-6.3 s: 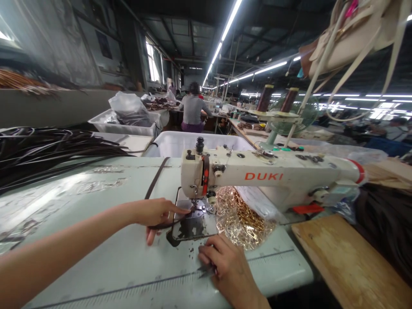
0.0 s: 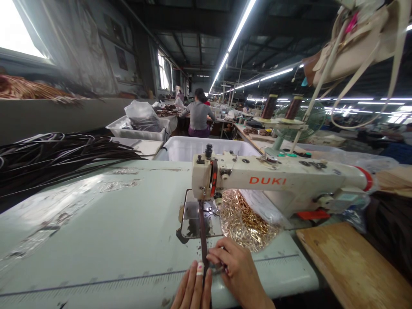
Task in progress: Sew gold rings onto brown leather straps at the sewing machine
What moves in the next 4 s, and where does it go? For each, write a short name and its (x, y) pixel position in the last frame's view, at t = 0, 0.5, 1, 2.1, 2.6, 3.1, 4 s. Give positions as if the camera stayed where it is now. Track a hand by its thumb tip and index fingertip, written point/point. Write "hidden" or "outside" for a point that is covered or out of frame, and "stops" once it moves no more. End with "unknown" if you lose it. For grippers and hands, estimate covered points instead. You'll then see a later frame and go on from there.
brown leather strap with gold rings: (204, 245) (204, 244) (204, 244) hidden (202, 208) (201, 207) (189, 246)
small metal thread snips: (217, 267) (217, 268) (218, 267) (217, 269) hidden hidden (210, 259)

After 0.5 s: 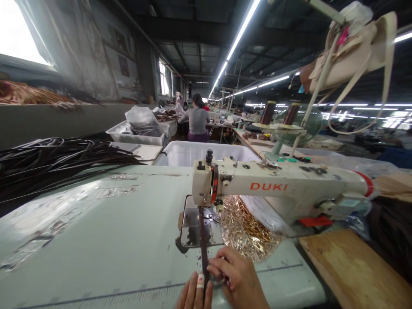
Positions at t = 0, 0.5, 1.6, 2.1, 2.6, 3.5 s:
brown leather strap with gold rings: (205, 253) (205, 254) hidden (202, 215) (201, 214) (189, 256)
small metal thread snips: (219, 280) (220, 279) (219, 281) hidden hidden (212, 270)

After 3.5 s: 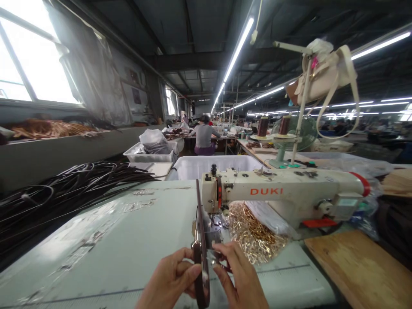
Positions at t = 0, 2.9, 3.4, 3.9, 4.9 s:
brown leather strap: hidden outside (192, 220) (178, 206) (173, 211)
small metal thread snips: (220, 259) hidden (250, 293) (226, 274) (244, 270)
right hand: (216, 267)/(212, 249) outside (237, 300)/(238, 304) (229, 269)/(229, 276) (230, 260)/(228, 263)

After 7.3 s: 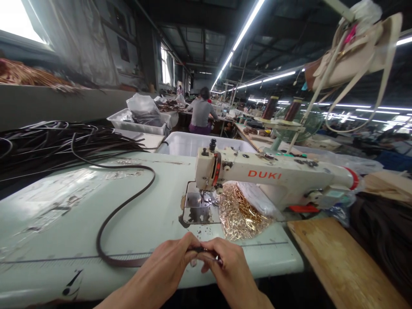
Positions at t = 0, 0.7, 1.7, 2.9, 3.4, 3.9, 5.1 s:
brown leather strap: (153, 179) (161, 170) (170, 161) (170, 158) (170, 157) (170, 158) (164, 156)
small metal thread snips: (215, 257) (214, 220) (204, 221) hidden (208, 208) (209, 207) hidden
small gold ring: (201, 239) (200, 227) hidden hidden hidden hidden (200, 203)
left hand: (196, 251)/(199, 258) (200, 222)/(199, 226) unknown
right hand: (201, 254)/(197, 256) (202, 223)/(204, 232) (206, 212)/(205, 218) (212, 208)/(205, 209) (220, 207)/(211, 208) (214, 202)/(211, 206) (210, 200)/(206, 197)

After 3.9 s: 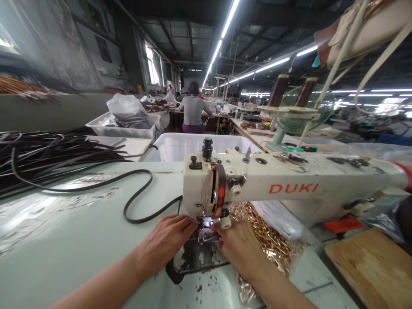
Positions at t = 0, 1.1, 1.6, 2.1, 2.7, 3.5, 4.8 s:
brown leather strap: (148, 172) (140, 169) (122, 160) (131, 165) (134, 181) (135, 184) (94, 253)
small metal thread snips: (211, 238) hidden (207, 257) hidden hidden hidden hidden
small gold ring: hidden (199, 233) (203, 231) (207, 228) (206, 220) (204, 223) hidden
left hand: (193, 230)/(198, 228) (194, 219)/(201, 225) (193, 226)/(204, 220) unknown
right hand: (218, 230)/(214, 236) (213, 227)/(206, 221) (207, 251)/(205, 243) (218, 230)/(212, 229) (214, 224)/(215, 230) (217, 223)/(217, 230) (208, 233)/(213, 223)

